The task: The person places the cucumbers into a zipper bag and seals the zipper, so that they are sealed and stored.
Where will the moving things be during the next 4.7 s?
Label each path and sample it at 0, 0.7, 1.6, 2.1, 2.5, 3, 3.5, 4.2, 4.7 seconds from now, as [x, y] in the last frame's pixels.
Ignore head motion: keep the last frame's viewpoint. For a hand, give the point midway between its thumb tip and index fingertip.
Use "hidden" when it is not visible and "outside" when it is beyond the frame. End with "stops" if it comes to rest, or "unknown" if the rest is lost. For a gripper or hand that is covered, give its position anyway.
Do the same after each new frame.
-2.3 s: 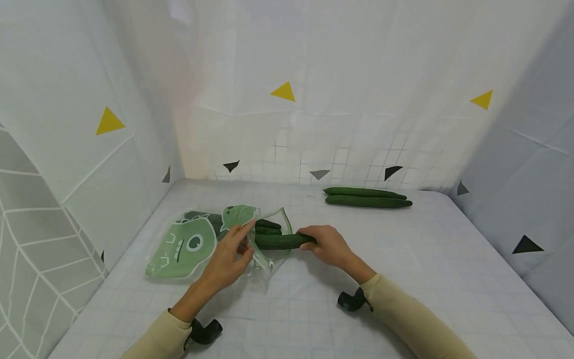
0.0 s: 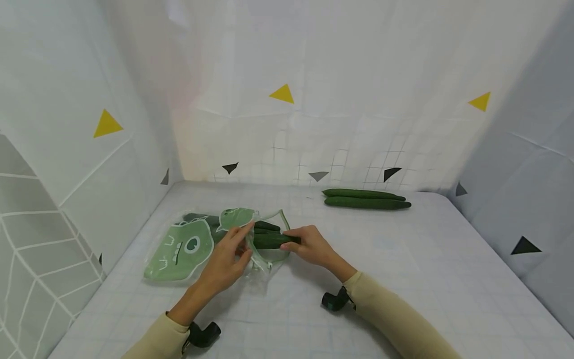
long green cucumber: [367, 202] [367, 202] [367, 202] [367, 202] [367, 202] [367, 203] [368, 212] [372, 224] [375, 229]
right hand: [286, 241] [270, 242] [280, 245] [317, 224] [365, 207] [399, 205] [406, 213] [414, 225] [413, 237]

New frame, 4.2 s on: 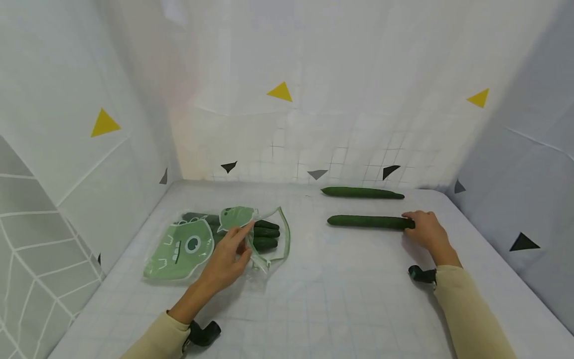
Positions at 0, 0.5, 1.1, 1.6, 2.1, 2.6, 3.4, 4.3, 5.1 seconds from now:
long green cucumber: [371, 221] [374, 227] [354, 217] [339, 214] [324, 225] [306, 230] [286, 237] [272, 251] [274, 254]
right hand: [412, 222] [412, 235] [386, 227] [376, 223] [362, 229] [345, 234] [320, 240] [289, 253] [305, 258]

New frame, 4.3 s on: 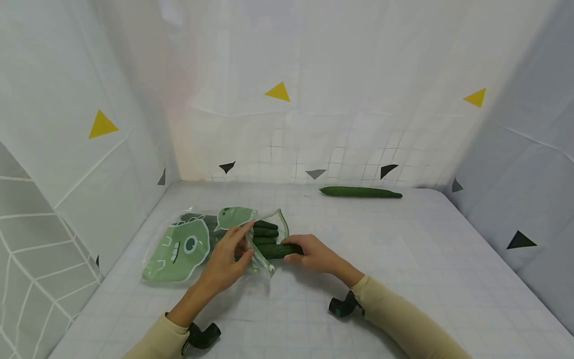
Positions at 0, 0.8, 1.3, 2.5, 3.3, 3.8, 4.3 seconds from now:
right hand: [287, 253] [303, 258] [293, 248] [272, 255] [289, 237] [335, 204] [380, 188]

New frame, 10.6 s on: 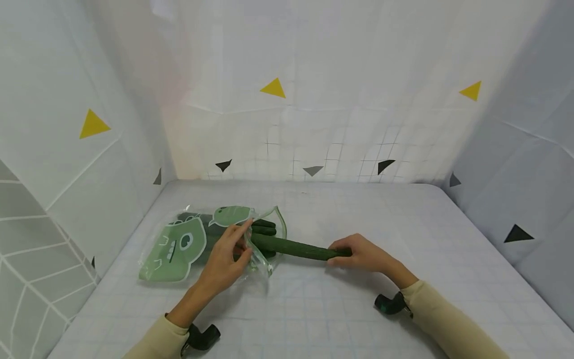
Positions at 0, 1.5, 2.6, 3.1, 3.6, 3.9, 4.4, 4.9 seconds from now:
long green cucumber: [293, 248] [265, 243] [264, 254] [254, 264] [254, 269] [239, 269] [212, 270] [212, 270]
left hand: [258, 234] [257, 233] [259, 234] [261, 236] [263, 238] [266, 241] [274, 258] [277, 274]
right hand: [333, 261] [293, 249] [282, 256] [274, 259] [273, 262] [282, 233] [284, 211] [286, 214]

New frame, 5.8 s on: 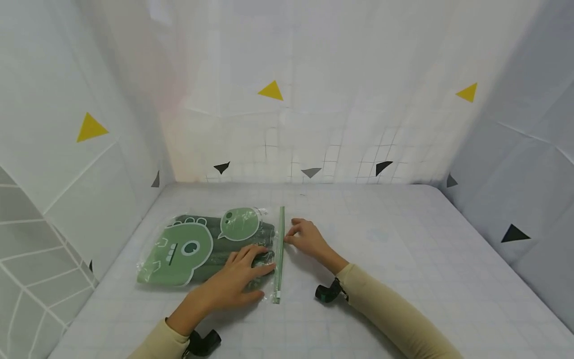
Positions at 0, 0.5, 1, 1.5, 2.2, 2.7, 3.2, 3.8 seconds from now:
left hand: [277, 280] [278, 282] [279, 281] [274, 297] [276, 297] [273, 298] stops
right hand: [290, 240] [286, 268] [283, 289] [282, 287] [281, 283] [282, 275] [283, 264] [284, 246]

